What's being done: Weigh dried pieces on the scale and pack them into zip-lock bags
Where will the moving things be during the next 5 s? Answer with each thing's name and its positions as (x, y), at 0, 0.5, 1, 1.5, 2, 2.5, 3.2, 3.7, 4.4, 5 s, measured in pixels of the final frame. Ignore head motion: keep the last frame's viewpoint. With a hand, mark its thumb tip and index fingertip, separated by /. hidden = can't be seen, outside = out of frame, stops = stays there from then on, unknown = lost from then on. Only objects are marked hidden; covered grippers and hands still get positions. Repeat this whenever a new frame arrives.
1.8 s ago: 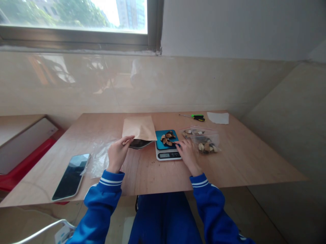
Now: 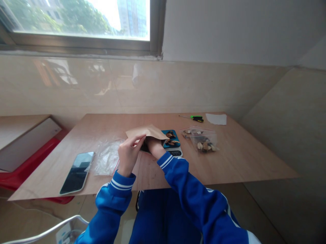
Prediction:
brown kraft paper pouch: (146, 136) (146, 135) (145, 135) (146, 136) (139, 130) stops
small bunch of dried slices: hidden hidden hidden (152, 142) (163, 129) (161, 141) (155, 141) (163, 138) hidden hidden
left hand: (144, 138)/(145, 135) (143, 139)/(145, 136) (142, 139)/(143, 136) (138, 133)/(137, 131) (131, 144)/(133, 143) (124, 148)/(124, 141) (153, 146)/(156, 144) (161, 139)/(161, 138) (125, 153)/(126, 147) (117, 156)/(114, 151)
right hand: (145, 137)/(144, 134) (147, 137)/(145, 136) (144, 141)/(139, 139) (164, 150)/(151, 146) (166, 130)/(161, 131) (174, 138)/(167, 136) (175, 145)/(175, 140) (184, 150)/(182, 146) (193, 161)/(190, 155) (174, 169)/(169, 165)

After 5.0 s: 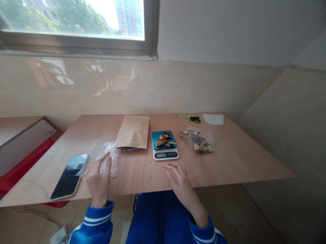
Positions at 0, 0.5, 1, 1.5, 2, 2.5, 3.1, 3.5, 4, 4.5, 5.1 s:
clear zip-lock bag with red seal: (103, 157) (109, 163) (115, 163) (132, 164) (144, 174) (139, 177) (122, 182) (121, 182) (123, 180) (128, 182) (125, 182)
tan dried slice: (172, 143) (173, 146) (189, 164) (192, 170) (192, 170) (192, 170) (191, 169) (172, 140) stops
left hand: (111, 159)/(108, 153) (113, 173)/(110, 164) (116, 175)/(113, 167) (133, 178)/(131, 167) (144, 185)/(145, 173) (122, 181)/(119, 173) (113, 178)/(109, 169) (112, 178)/(108, 170) (114, 176)/(111, 168) (119, 179)/(117, 170) (117, 180)/(109, 169)
right hand: (169, 172)/(164, 167) (179, 146)/(176, 145) (197, 168)/(195, 162) (169, 174)/(162, 170) (148, 177)/(145, 178) (159, 174)/(158, 175) (191, 170)/(191, 165) (174, 139)/(173, 139) (203, 175)/(200, 171) (201, 175)/(197, 171) (191, 169)/(187, 163)

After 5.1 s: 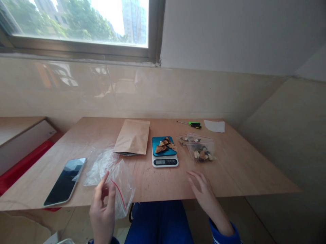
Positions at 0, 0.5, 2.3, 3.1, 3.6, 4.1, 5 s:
clear zip-lock bag with red seal: (121, 190) (132, 159) (147, 158) (143, 161) (142, 164) (144, 165) (155, 167)
heap of brown dried slices: (164, 146) (162, 147) (151, 149) (144, 160) (144, 162) (146, 165) (155, 171)
left hand: (113, 187)/(106, 175) (129, 155)/(129, 154) (136, 153)/(139, 153) (130, 158)/(133, 158) (130, 160)/(133, 160) (131, 162)/(133, 161) (146, 160)/(145, 154)
right hand: (190, 178)/(186, 172) (162, 150)/(160, 141) (154, 145)/(153, 144) (156, 149)/(154, 145) (156, 148)/(152, 144) (160, 146)/(157, 141) (165, 162)/(161, 159)

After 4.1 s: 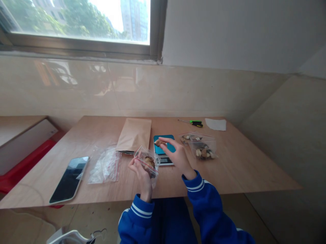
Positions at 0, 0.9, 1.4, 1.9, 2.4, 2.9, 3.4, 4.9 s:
clear zip-lock bag with red seal: (147, 163) (158, 165) (165, 165) (167, 165) (164, 166) (166, 165) (162, 167) (163, 168)
heap of brown dried slices: (149, 164) (158, 169) (165, 169) (167, 170) (162, 171) (166, 168) (161, 169) (162, 172)
left hand: (134, 161)/(136, 160) (149, 159)/(148, 153) (148, 158)/(149, 156) (146, 154)/(147, 155) (143, 153)/(144, 154) (146, 158)/(146, 158) (140, 158)/(140, 159) (145, 160)/(142, 162)
right hand: (163, 145)/(160, 140) (168, 161)/(164, 158) (181, 154)/(175, 156) (187, 153)/(180, 154) (187, 160)/(180, 157) (190, 157)/(183, 157) (184, 159)/(177, 159) (181, 159)/(180, 159)

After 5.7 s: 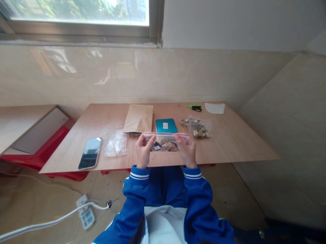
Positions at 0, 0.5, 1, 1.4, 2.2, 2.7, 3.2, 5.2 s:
brown kraft paper pouch: (139, 119) (139, 119) (139, 119) (139, 119) (139, 119) (139, 119) (139, 119) (145, 123)
clear zip-lock bag with red seal: (165, 142) (165, 143) (165, 144) (165, 144) (165, 144) (168, 144) (200, 141) (200, 133)
heap of brown dried slices: (165, 146) (165, 146) (165, 146) (165, 147) (164, 147) (167, 147) (199, 143) (199, 135)
left hand: (155, 136)/(153, 138) (159, 138)/(157, 137) (159, 137)/(157, 138) (162, 138)/(160, 136) (161, 138)/(160, 136) (165, 138)/(164, 138) (142, 134)/(143, 131) (144, 119)/(143, 119)
right hand: (175, 136)/(174, 136) (175, 137)/(172, 132) (171, 136)/(170, 135) (169, 138)/(166, 134) (164, 137)/(164, 136) (169, 136)/(168, 136) (204, 131)/(215, 128) (146, 132)/(139, 125)

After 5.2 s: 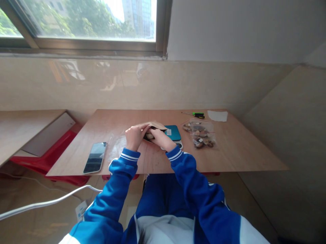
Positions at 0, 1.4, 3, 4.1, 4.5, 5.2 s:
handful of brown dried slices: (150, 136) hidden (171, 127) stops
left hand: (149, 126)/(148, 125) (148, 122)/(146, 122) (149, 129)/(147, 126) (144, 118)/(140, 119) (144, 120)/(141, 120) (145, 121)/(141, 122)
right hand: (150, 138)/(144, 131) (162, 131)/(153, 132) (143, 133)/(143, 129) (172, 132)/(173, 127) (177, 136)/(175, 130) (184, 140)/(180, 135)

